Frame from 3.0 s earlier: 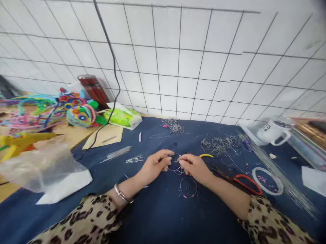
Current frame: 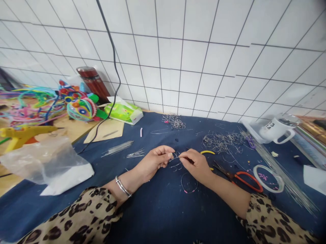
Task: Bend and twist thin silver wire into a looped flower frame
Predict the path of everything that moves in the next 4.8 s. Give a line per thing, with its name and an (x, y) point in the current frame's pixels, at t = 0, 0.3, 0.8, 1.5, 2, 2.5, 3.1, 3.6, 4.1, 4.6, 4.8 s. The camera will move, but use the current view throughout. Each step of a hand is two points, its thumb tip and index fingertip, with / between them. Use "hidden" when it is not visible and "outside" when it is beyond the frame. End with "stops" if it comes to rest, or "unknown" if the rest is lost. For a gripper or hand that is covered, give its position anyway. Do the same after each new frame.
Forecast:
looped silver wire flower frame: (175, 161) (175, 159) (175, 159) (178, 167) (176, 164) (176, 163) (180, 165) (179, 165) (182, 163) (175, 172) (174, 175)
left hand: (173, 154)/(174, 151) (172, 153)/(174, 150) (172, 154)/(174, 151) (174, 159)/(173, 162) (174, 158)/(174, 160) (173, 156)/(173, 158) (174, 154)/(174, 157) (174, 156)/(172, 160) (175, 155)/(176, 161) (174, 158)/(172, 161) (174, 160)/(173, 163)
right hand: (183, 159)/(179, 159) (184, 160)/(179, 159) (183, 161)/(179, 159) (183, 160)/(181, 160) (179, 161)/(177, 156) (181, 161)/(182, 160) (184, 157)/(185, 157) (183, 156)/(186, 157) (184, 153)/(185, 151) (181, 163)/(179, 166) (180, 166)/(178, 168)

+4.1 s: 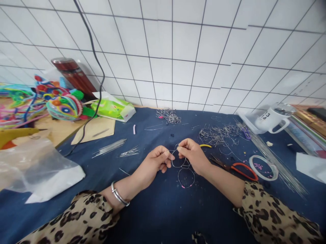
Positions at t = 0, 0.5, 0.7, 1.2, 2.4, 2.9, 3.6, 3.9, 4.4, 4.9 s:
looped silver wire flower frame: (178, 159) (171, 169) (170, 172) (168, 170) (170, 160) (171, 162) (169, 161) (169, 160) (169, 160) (167, 157)
left hand: (170, 151)/(172, 157) (169, 154)/(168, 158) (169, 156)/(169, 159) (167, 155)/(168, 159) (167, 151)/(168, 156) (169, 153)/(167, 161) (167, 147)/(168, 151) (167, 149)/(167, 154) (166, 148)/(166, 155) (162, 146)/(162, 152)
right hand: (179, 148)/(181, 147) (177, 159)/(175, 162) (176, 162)/(174, 164) (174, 165)/(175, 166) (178, 154)/(178, 156) (178, 154)/(176, 157) (176, 153)/(175, 158) (179, 150)/(174, 156) (178, 150)/(175, 156) (173, 162)/(169, 159)

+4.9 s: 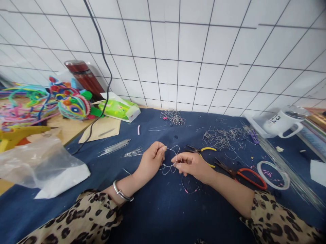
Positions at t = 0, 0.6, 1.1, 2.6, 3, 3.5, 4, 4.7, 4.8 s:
looped silver wire flower frame: (170, 159) (172, 166) (171, 164) (175, 168) (176, 158) (170, 162) (175, 154) (175, 156) (177, 157)
left hand: (166, 148)/(165, 154) (170, 158)/(174, 157) (170, 154)/(170, 153) (172, 154)/(171, 159) (173, 155)/(174, 156) (170, 154)/(168, 159) (165, 150)/(169, 153) (165, 147)/(170, 154) (166, 147)/(171, 154)
right hand: (177, 165)/(173, 162) (176, 164)/(176, 168) (177, 162)/(175, 166) (181, 156)/(180, 161) (185, 151)/(184, 155) (181, 158)/(181, 162) (184, 151)/(183, 157) (182, 156)/(183, 162) (184, 155)/(184, 161)

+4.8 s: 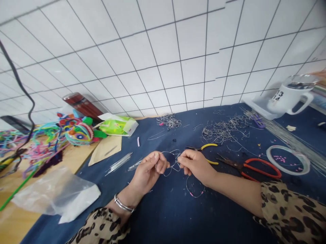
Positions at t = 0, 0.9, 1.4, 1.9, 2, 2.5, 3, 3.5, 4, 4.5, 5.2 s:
looped silver wire flower frame: (172, 162) (171, 170) (170, 174) (169, 176) (168, 177) (167, 174) (167, 171) (169, 177) (169, 175) (171, 161) (170, 166)
left hand: (159, 154)/(164, 161) (165, 157)/(167, 164) (166, 159)/(168, 166) (168, 161)/(170, 167) (167, 161)/(169, 167) (166, 158)/(169, 164) (165, 157)/(167, 163) (170, 162)/(171, 170) (168, 160)/(172, 166) (159, 155)/(163, 148) (164, 157)/(167, 154)
right hand: (179, 158)/(181, 165) (179, 162)/(179, 168) (177, 166)/(179, 172) (177, 171)/(179, 176) (176, 169)/(179, 175) (177, 166)/(172, 166) (177, 167)/(169, 166) (177, 165)/(171, 166) (177, 164)/(174, 162) (180, 154)/(180, 152) (180, 157)/(177, 154)

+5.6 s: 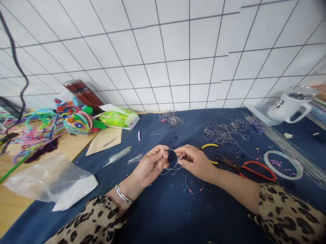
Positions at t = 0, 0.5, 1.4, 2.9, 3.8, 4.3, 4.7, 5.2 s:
looped silver wire flower frame: (171, 162) (170, 166) (170, 170) (170, 173) (170, 168) (173, 155) (175, 150) (174, 148)
left hand: (165, 151)/(167, 148) (168, 153)/(170, 153) (170, 155)/(172, 156) (172, 158)/(172, 159) (167, 152)/(172, 153) (166, 155)/(170, 146) (171, 158)/(169, 149) (172, 157)/(174, 154)
right hand: (181, 161)/(175, 153) (181, 170)/(172, 156) (183, 171)/(173, 163) (180, 175)/(174, 164) (180, 170)/(180, 165) (182, 160)/(182, 154) (182, 157)/(183, 151) (183, 157)/(184, 152)

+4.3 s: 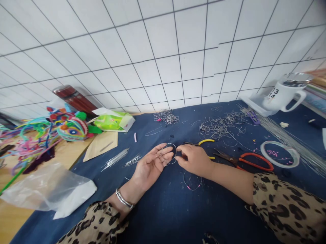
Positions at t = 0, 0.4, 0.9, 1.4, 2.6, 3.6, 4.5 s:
looped silver wire flower frame: (169, 153) (171, 149) (169, 147) (168, 147) (170, 156) (176, 160) (175, 160)
left hand: (161, 154)/(165, 145) (167, 157)/(164, 148) (168, 156)/(170, 152) (166, 155)/(167, 154) (163, 155)/(163, 159) (169, 165)/(169, 163) (168, 158)/(170, 158)
right hand: (178, 157)/(178, 151) (179, 154)/(179, 149) (179, 155)/(180, 149) (179, 155)/(177, 153) (181, 152)/(180, 151) (179, 155)/(175, 144) (181, 149)/(180, 150)

